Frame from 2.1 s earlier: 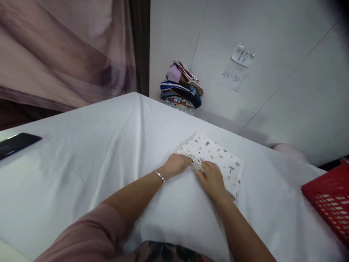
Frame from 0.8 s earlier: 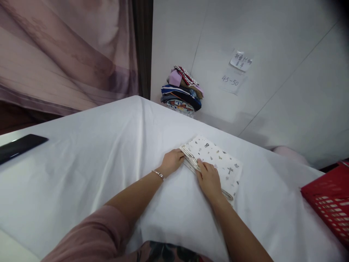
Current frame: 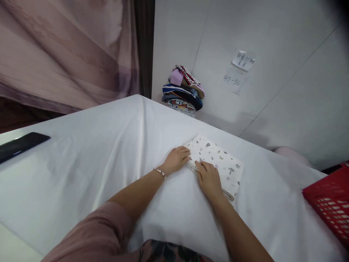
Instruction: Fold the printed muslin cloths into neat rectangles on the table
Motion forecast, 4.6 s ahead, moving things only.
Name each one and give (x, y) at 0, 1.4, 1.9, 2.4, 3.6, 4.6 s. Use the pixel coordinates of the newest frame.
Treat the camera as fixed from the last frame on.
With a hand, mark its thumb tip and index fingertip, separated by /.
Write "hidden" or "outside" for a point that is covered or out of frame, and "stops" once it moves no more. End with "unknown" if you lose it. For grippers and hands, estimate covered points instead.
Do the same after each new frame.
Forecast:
left hand: (190, 157)/(193, 156) (185, 155)/(190, 156) (184, 156)/(189, 157) (186, 154)/(189, 156) (183, 154)/(188, 155) (194, 164)/(198, 159)

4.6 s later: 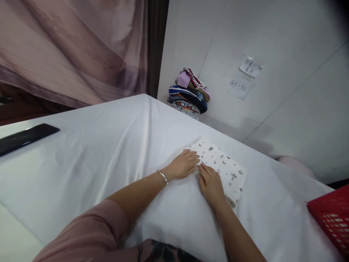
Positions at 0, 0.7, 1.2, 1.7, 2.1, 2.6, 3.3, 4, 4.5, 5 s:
folded white printed muslin cloth: (216, 168) (214, 166) (215, 171) (216, 171) (223, 176) stops
left hand: (196, 167)/(201, 162) (194, 168)/(197, 162) (193, 160)/(196, 161) (190, 159)/(188, 154) (197, 173)/(192, 175) (194, 168)/(191, 170) (195, 149)/(197, 142) (196, 143)/(199, 143) (197, 145)/(198, 142) (205, 161)/(207, 157)
right hand: (201, 176)/(197, 166) (217, 196)/(214, 182) (242, 209)/(242, 199) (239, 191)/(245, 180) (247, 189)/(245, 181) (205, 173)/(205, 164) (207, 175)/(205, 167) (201, 183)/(197, 172) stops

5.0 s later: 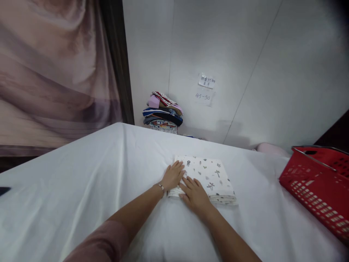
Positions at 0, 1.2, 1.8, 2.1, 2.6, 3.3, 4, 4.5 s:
left hand: (184, 172)/(186, 168) (187, 178)/(188, 172) (186, 175)/(188, 175) (180, 190)/(181, 187) (181, 191)/(182, 188) (182, 192)/(182, 189) (182, 193)/(183, 190) (181, 189)/(183, 189)
right hand: (181, 195)/(178, 184) (209, 169)/(211, 163) (204, 182)/(201, 179) (196, 191)/(193, 189) (197, 191)/(193, 191) (195, 194)/(192, 191) (196, 192)/(192, 191) (195, 195)/(192, 189)

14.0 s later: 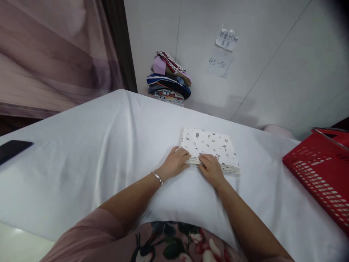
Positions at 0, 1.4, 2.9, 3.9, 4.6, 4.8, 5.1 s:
right hand: (200, 164)/(197, 159) (200, 163)/(197, 157) (204, 164)/(201, 156) (234, 162)/(235, 158) (234, 163)/(235, 157) (222, 160)/(221, 151) (212, 156)/(212, 149)

